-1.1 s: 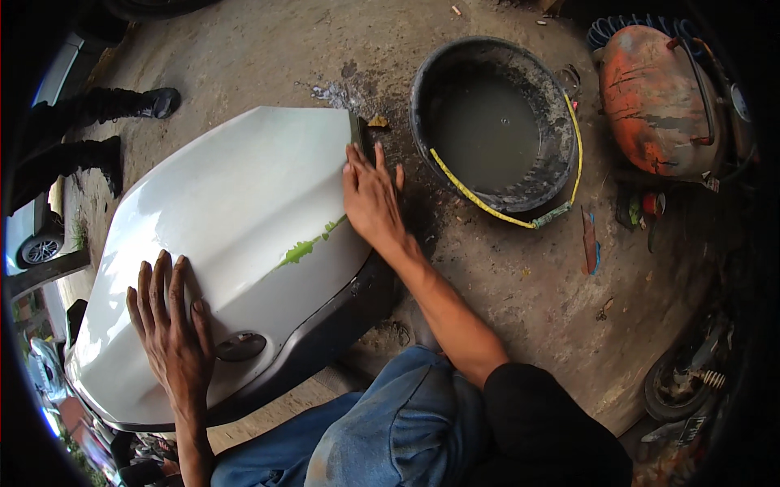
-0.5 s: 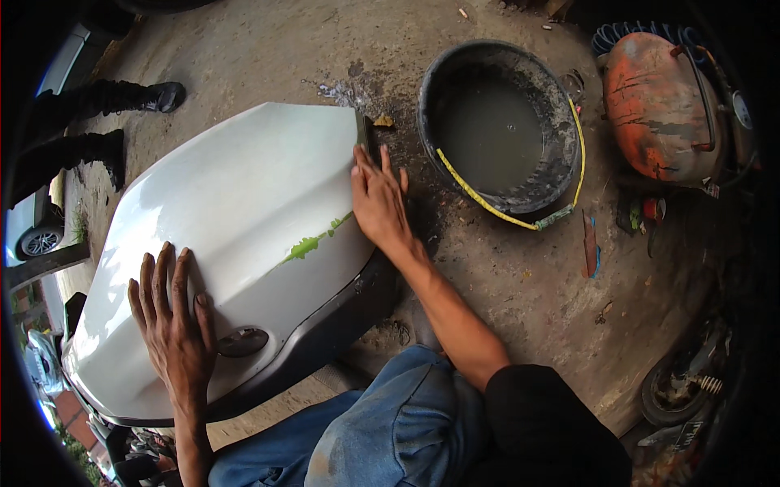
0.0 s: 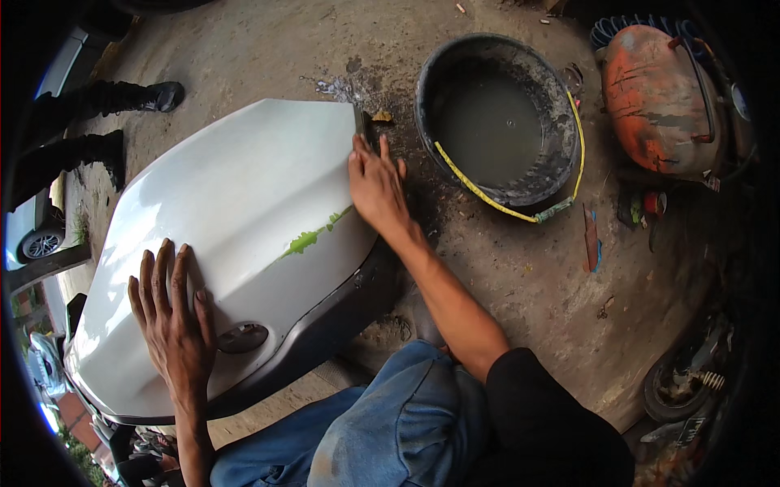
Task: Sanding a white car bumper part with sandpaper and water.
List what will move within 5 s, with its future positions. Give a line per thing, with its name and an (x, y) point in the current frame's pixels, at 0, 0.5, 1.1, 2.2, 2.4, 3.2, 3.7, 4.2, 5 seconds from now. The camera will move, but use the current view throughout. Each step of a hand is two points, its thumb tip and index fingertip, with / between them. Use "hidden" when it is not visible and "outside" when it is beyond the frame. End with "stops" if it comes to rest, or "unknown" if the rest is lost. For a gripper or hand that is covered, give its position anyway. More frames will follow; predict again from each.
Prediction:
reddish-brown piece of sandpaper: (369, 136) (371, 134) (369, 136) (378, 139) (380, 140) (457, 212) (498, 256) (515, 262) (515, 262)
left hand: (188, 298)/(177, 249) (191, 295)/(179, 248) (188, 295)/(179, 248) (190, 295)/(179, 248) (192, 296)/(182, 249) (192, 296)/(181, 248) (324, 278)/(311, 221) (309, 292)/(312, 235) (334, 273)/(329, 233)
right hand: (353, 160)/(356, 142) (352, 155)/(355, 140) (354, 157)/(356, 140) (367, 126)/(371, 118) (385, 153)/(388, 135) (365, 137)/(365, 120) (498, 253)/(496, 245) (510, 144)/(509, 144) (309, 239)/(293, 233)

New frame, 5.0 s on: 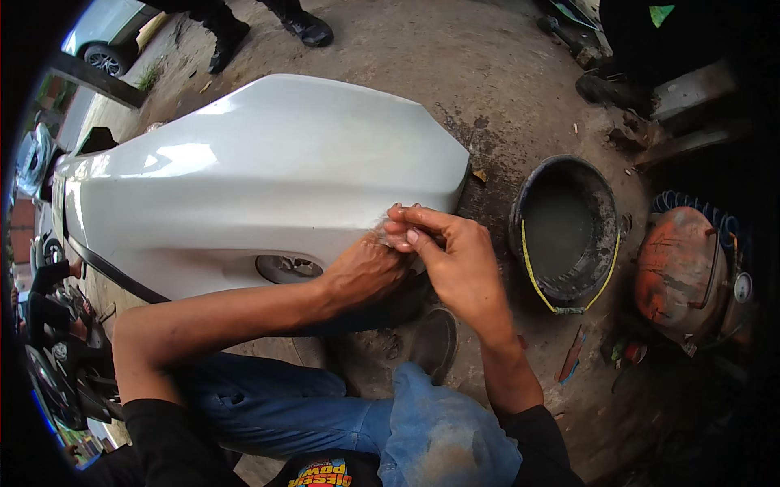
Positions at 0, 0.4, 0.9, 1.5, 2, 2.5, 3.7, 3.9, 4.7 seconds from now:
left hand: (391, 269)/(407, 236) (302, 272)/(324, 219) (409, 248)/(413, 198) (461, 212)/(469, 183) (328, 278)/(352, 223) (414, 281)/(412, 222) (396, 275)/(398, 224) (394, 273)/(399, 228) unknown
right hand: (416, 230)/(401, 218) (561, 237)/(560, 228) (546, 238)/(543, 240) (503, 227)/(494, 212) (576, 254)/(570, 245) (553, 242)/(553, 248) (512, 269)/(512, 253) (501, 279)/(499, 264) (485, 296)/(483, 282)

